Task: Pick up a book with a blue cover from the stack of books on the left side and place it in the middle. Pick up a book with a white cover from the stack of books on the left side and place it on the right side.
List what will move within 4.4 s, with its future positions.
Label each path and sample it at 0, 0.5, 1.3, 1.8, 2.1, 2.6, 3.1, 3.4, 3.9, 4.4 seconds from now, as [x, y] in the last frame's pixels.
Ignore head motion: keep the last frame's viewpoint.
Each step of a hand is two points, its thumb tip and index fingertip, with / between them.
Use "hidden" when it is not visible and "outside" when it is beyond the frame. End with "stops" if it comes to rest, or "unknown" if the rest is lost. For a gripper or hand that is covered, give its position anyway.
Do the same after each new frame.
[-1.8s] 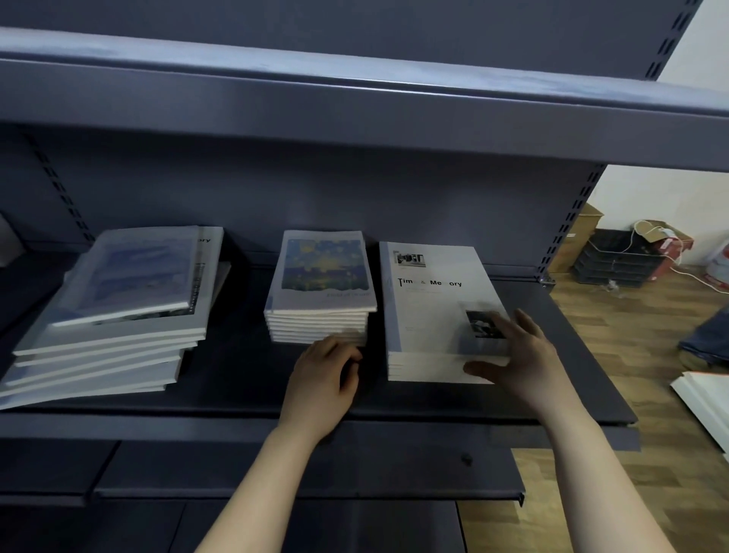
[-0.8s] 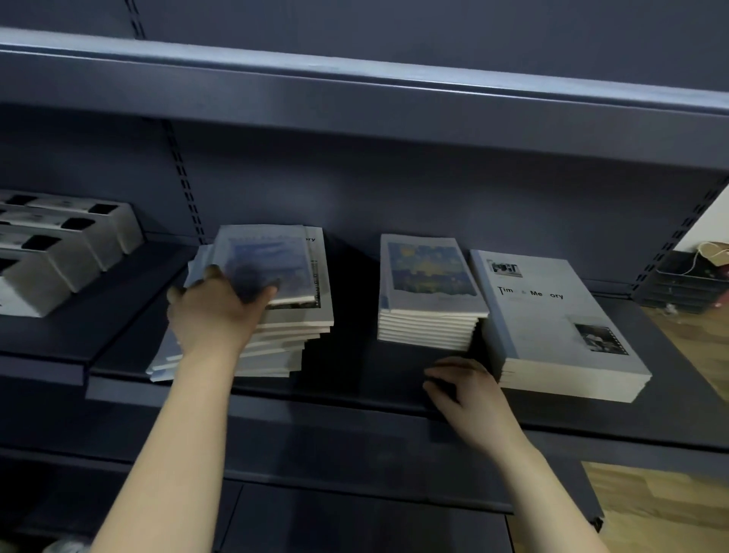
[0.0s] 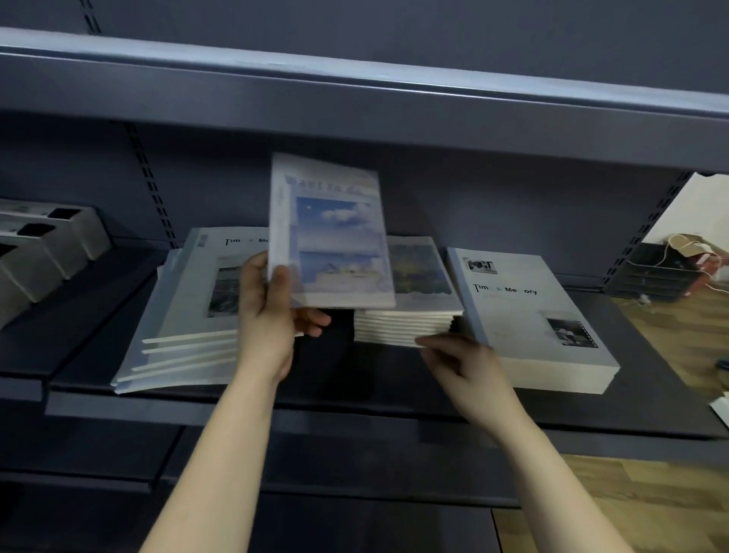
small blue "Want to do" book: [330, 234] [421, 283] [413, 280] [406, 272] [403, 269] stops
white "Time & Memory" book with sea photo: [214, 285] [214, 285] [214, 285] [214, 285] [214, 285] [214, 285] [214, 285] [214, 285] [233, 279] [246, 243]
left hand: [279, 264]/[282, 257] [366, 303]/[374, 300] [352, 348]/[346, 332] [352, 350]/[347, 339] [355, 346]/[348, 328] [354, 347]/[349, 329] [358, 350]/[359, 342] [306, 311]/[307, 305] [227, 303]/[166, 303] [172, 275]/[167, 266]
right hand: [425, 352]/[414, 340] [478, 311]/[471, 292] [427, 323]/[442, 298] [418, 318]/[433, 291] [417, 315]/[432, 292] [419, 311]/[427, 292] [435, 326]/[437, 303] [427, 354]/[423, 352] [402, 378]/[400, 373] [401, 382]/[399, 368]

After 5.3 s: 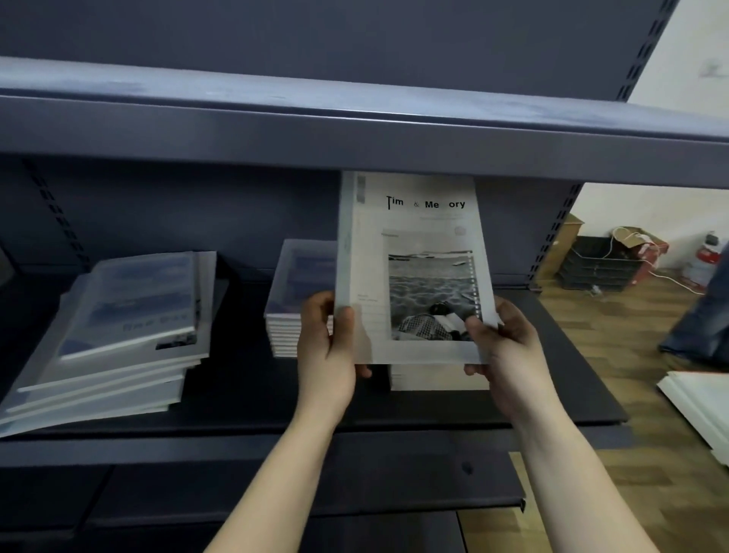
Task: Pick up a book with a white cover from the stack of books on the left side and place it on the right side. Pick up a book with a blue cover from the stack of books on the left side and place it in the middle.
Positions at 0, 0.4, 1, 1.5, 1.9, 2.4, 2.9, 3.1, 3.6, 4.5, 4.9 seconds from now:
white "Time & Memory" book with sea photo: [415, 268] [453, 301] [446, 318] [445, 309] [440, 303] stops
small blue "fine Day" book: [137, 302] [137, 302] [137, 302] [137, 302] [137, 302] [137, 302] [137, 302] [137, 302] [136, 296] [216, 236] [309, 270]
left hand: [345, 305]/[346, 296] [365, 359]/[369, 362] [368, 373]/[366, 368] [368, 373]/[365, 361] [369, 373]/[363, 362] [368, 375]/[363, 362] [360, 373]/[362, 361] [327, 358]/[331, 335] [147, 322]/[102, 309] [153, 263]/[156, 261] [246, 293]/[259, 292]
right hand: [470, 320]/[467, 301] [515, 331]/[505, 316] [476, 364]/[496, 343] [469, 375]/[483, 322] [468, 364]/[479, 316] [470, 364]/[473, 323] [457, 359]/[459, 328] [407, 358]/[399, 339] [322, 396]/[317, 379] [320, 357]/[309, 349] [354, 311]/[345, 303]

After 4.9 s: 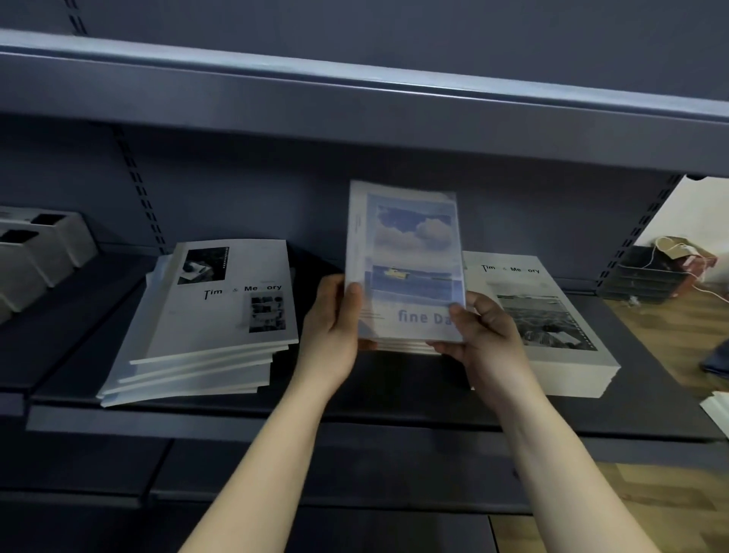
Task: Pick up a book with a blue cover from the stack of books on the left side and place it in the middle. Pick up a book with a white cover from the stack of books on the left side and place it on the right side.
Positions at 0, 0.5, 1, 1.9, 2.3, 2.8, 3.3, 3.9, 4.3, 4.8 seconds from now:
small blue "fine Day" book: [406, 262] [405, 296] [402, 284] [395, 267] [416, 267] stops
white "Time & Memory" book with tan spine: [222, 296] [222, 296] [222, 296] [222, 296] [222, 296] [222, 296] [215, 297] [225, 257] [345, 234] [545, 271]
left hand: [353, 282]/[361, 282] [344, 350]/[344, 352] [348, 358]/[345, 364] [346, 365]/[344, 366] [349, 367]/[352, 366] [279, 320]/[286, 315] [217, 314]/[156, 313] [158, 281]/[158, 269] [263, 267]/[262, 259] [438, 298]/[448, 296]
right hand: [452, 306]/[443, 298] [446, 319]/[467, 295] [417, 331]/[431, 300] [409, 308]/[421, 286] [418, 309]/[421, 287] [411, 348]/[403, 338] [390, 381]/[386, 376] [390, 381]/[385, 375] [454, 294]/[423, 292] [575, 314]/[574, 297]

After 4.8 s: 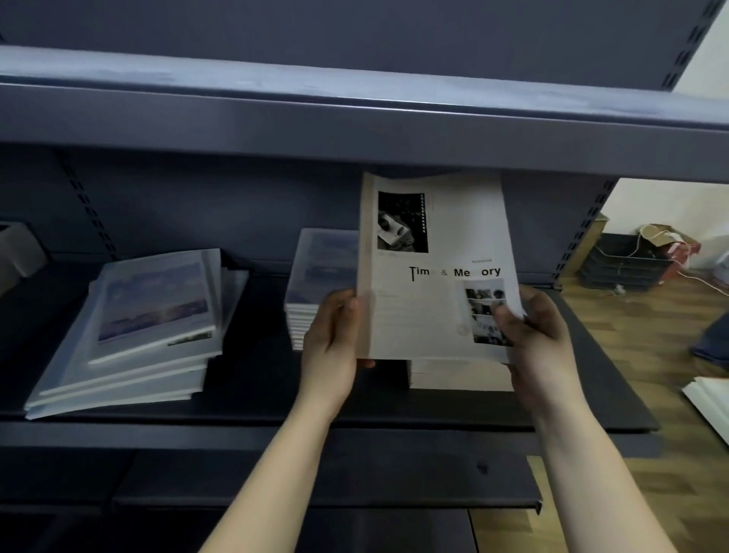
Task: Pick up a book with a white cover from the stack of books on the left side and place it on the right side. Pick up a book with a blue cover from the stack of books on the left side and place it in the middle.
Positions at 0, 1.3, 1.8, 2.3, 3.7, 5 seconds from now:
white "Time & Memory" book with tan spine: [437, 271] [474, 318] [465, 302] [464, 299] stops
small blue-purple book with sunset picture: [155, 301] [155, 301] [155, 301] [155, 301] [154, 297] [211, 245]
left hand: [353, 299]/[366, 298] [384, 367]/[380, 371] [380, 368]/[381, 367] [381, 370]/[381, 367] [143, 330]/[142, 321] [152, 289]/[143, 271]
right hand: [498, 310]/[498, 293] [502, 398]/[507, 341] [487, 367]/[498, 317] [484, 364]/[496, 313] [332, 381]/[325, 371] [316, 350]/[307, 342]

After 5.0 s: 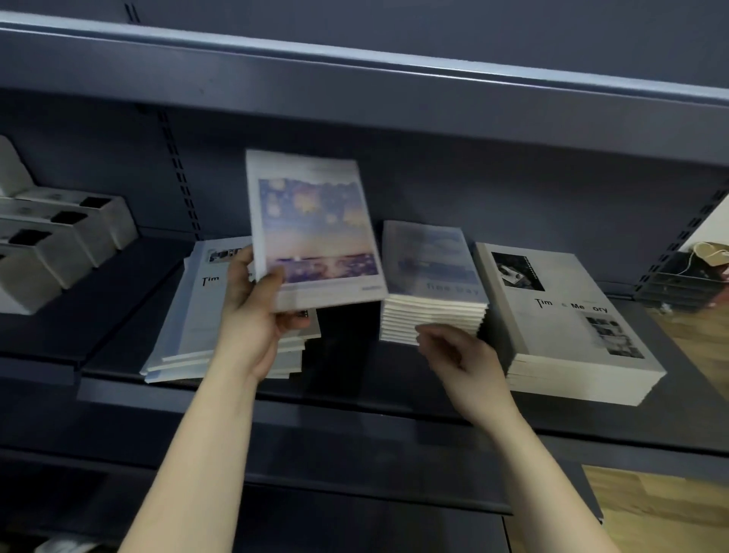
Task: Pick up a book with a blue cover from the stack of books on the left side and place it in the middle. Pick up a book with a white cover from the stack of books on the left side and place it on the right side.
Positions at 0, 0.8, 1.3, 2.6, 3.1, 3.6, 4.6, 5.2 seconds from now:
small blue-purple book with sunset picture: [314, 230] [442, 272] [441, 271] [432, 259] stops
white "Time & Memory" book with blue spine: [211, 291] [211, 291] [211, 291] [211, 291] [211, 291] [245, 290] [300, 224] [521, 256]
left hand: [280, 268]/[270, 250] [369, 327]/[366, 298] [380, 353]/[374, 328] [379, 354]/[373, 326] [377, 353]/[385, 333] [240, 325]/[206, 315] [242, 279]/[232, 266] [448, 299]/[434, 283]
right hand: [424, 341]/[414, 332] [496, 301]/[489, 297] [462, 317]/[473, 292] [447, 300]/[460, 276] [459, 337]/[461, 325] [425, 377]/[420, 371] [428, 371]/[419, 361] [566, 307]/[562, 293]

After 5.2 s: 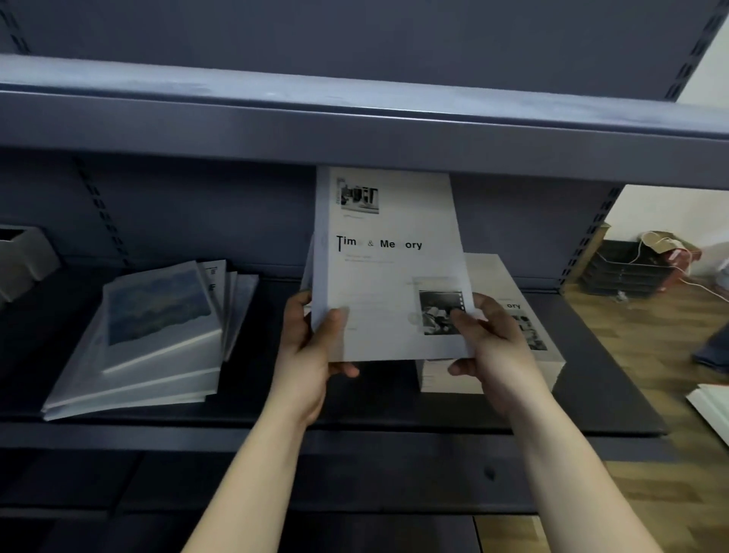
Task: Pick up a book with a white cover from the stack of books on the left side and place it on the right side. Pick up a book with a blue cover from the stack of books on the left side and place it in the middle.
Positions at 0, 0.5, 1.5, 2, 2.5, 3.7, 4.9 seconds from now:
white "Time & Memory" book with blue spine: [393, 265] [480, 293] [478, 313] [475, 305] stops
left hand: [341, 310]/[330, 295] [398, 348]/[407, 344] [400, 374]/[401, 367] [401, 372]/[400, 368] [397, 375]/[400, 367] [337, 359]/[342, 351] [162, 332]/[96, 335]
right hand: [457, 309]/[454, 296] [548, 334]/[541, 319] [505, 371]/[517, 331] [502, 359]/[520, 315] [500, 358]/[519, 312] [478, 347]/[470, 346] [351, 394]/[352, 387]

